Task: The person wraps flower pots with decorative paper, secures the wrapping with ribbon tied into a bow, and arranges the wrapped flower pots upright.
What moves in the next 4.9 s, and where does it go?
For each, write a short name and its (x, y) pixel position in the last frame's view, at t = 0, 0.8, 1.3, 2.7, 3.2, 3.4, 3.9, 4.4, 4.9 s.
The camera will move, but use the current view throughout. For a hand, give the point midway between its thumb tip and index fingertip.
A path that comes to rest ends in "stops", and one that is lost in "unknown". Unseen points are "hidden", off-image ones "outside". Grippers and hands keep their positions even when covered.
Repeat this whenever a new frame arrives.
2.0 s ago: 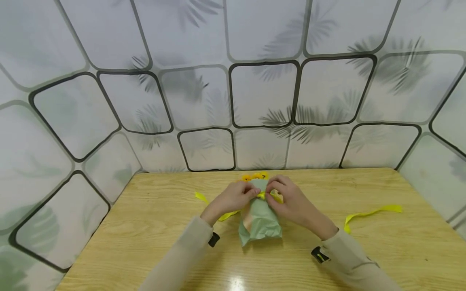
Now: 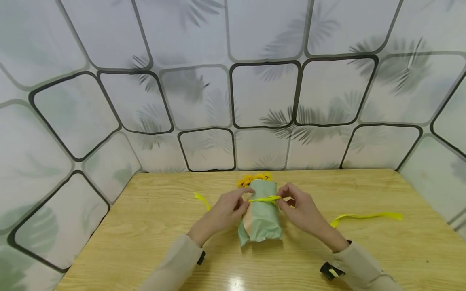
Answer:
yellow ribbon: (267, 199) (271, 201) (272, 200) (273, 198) (274, 198) stops
right hand: (276, 198) (283, 206) (282, 204) (299, 187) (300, 193) (302, 195) (297, 205) (314, 207) (321, 206)

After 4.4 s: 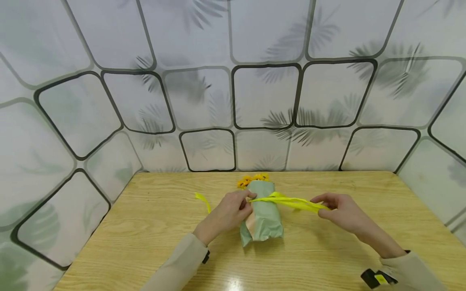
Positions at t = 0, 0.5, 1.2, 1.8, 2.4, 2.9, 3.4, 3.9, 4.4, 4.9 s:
left hand: (254, 201) (254, 201) (254, 201) (254, 201) (254, 200) (254, 201) (254, 201) (253, 201) (237, 207) (234, 207)
right hand: (313, 207) (320, 206) (324, 196) (327, 194) (327, 193) (328, 190) (330, 195) (344, 190) (357, 196) (355, 223)

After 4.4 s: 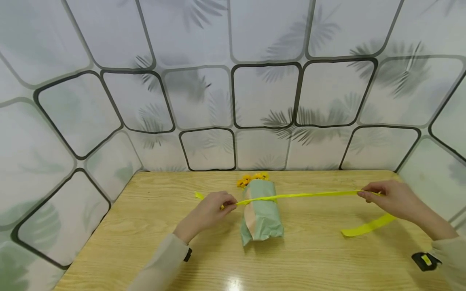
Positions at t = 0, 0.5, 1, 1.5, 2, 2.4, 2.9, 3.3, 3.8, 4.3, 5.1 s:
left hand: (237, 206) (234, 206) (224, 211) (210, 205) (187, 194) (220, 205) (232, 215) (232, 194) (239, 199) (236, 204) (235, 196)
right hand: (357, 195) (355, 222) (372, 203) (393, 177) (365, 198) (329, 208) (356, 193) (374, 200) (379, 201) (378, 189) (323, 181)

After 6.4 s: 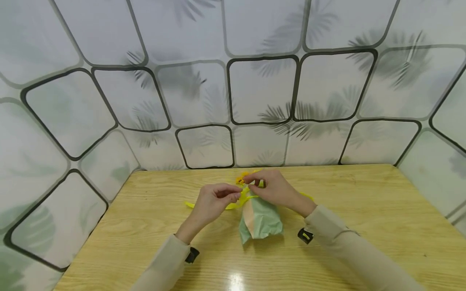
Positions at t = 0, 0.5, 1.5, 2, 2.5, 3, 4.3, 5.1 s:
left hand: (241, 194) (240, 191) (243, 185) (220, 188) (215, 234) (241, 191) (219, 214) (236, 197)
right hand: (247, 183) (245, 192) (249, 191) (250, 191) stops

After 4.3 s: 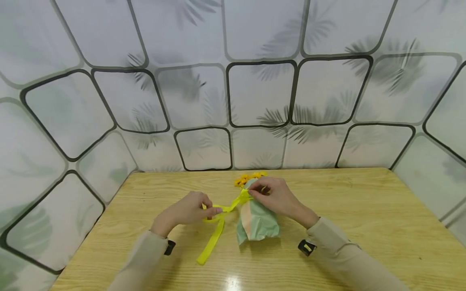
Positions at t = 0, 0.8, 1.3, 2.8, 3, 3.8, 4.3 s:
left hand: (217, 216) (234, 199) (233, 212) (246, 201) (244, 202) (247, 195) (247, 193)

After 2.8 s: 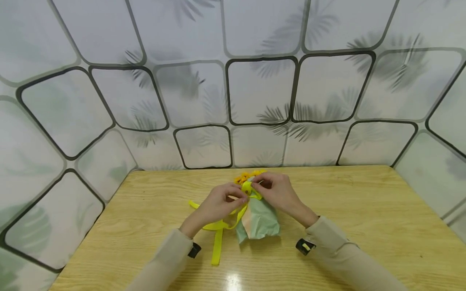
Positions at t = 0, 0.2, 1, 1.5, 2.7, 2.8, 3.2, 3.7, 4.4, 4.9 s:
left hand: (246, 200) (244, 200) (247, 193) (247, 191) (244, 190) (243, 189) (241, 192) (238, 196) (237, 191) (237, 190)
right hand: (251, 184) (250, 185) (248, 185) (253, 188) (255, 186) (257, 185) (265, 183) (279, 187) (275, 183) (281, 183)

